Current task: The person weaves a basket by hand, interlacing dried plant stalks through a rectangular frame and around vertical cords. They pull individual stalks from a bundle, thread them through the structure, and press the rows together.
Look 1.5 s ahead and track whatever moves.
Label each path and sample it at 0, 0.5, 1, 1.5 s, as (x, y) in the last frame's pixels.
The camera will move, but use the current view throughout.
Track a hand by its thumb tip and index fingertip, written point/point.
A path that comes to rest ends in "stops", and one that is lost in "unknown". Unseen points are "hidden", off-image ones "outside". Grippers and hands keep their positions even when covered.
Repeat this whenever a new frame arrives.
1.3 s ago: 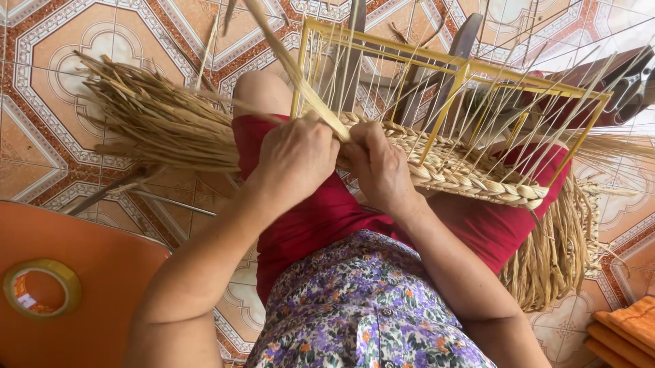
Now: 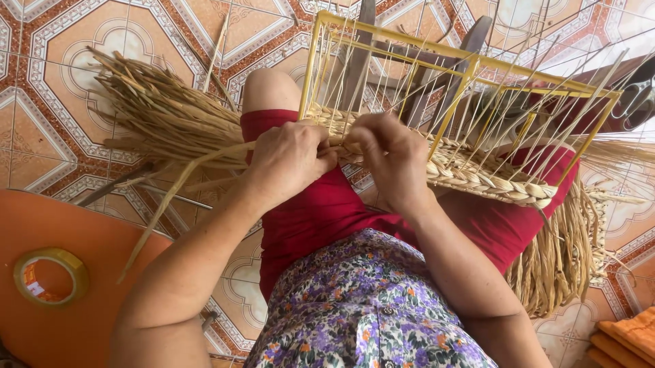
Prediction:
dried plant stalk: (194, 166) (157, 152) hidden hidden
dried plant stalk: hidden (290, 98) (257, 122) (311, 145)
left hand: (336, 155)/(320, 151) (332, 131)/(314, 126) (343, 113)/(344, 124) (300, 144)/(286, 137)
right hand: (354, 131)/(356, 128) (336, 135)/(342, 131) (350, 122)/(343, 119) (335, 127)/(340, 123)

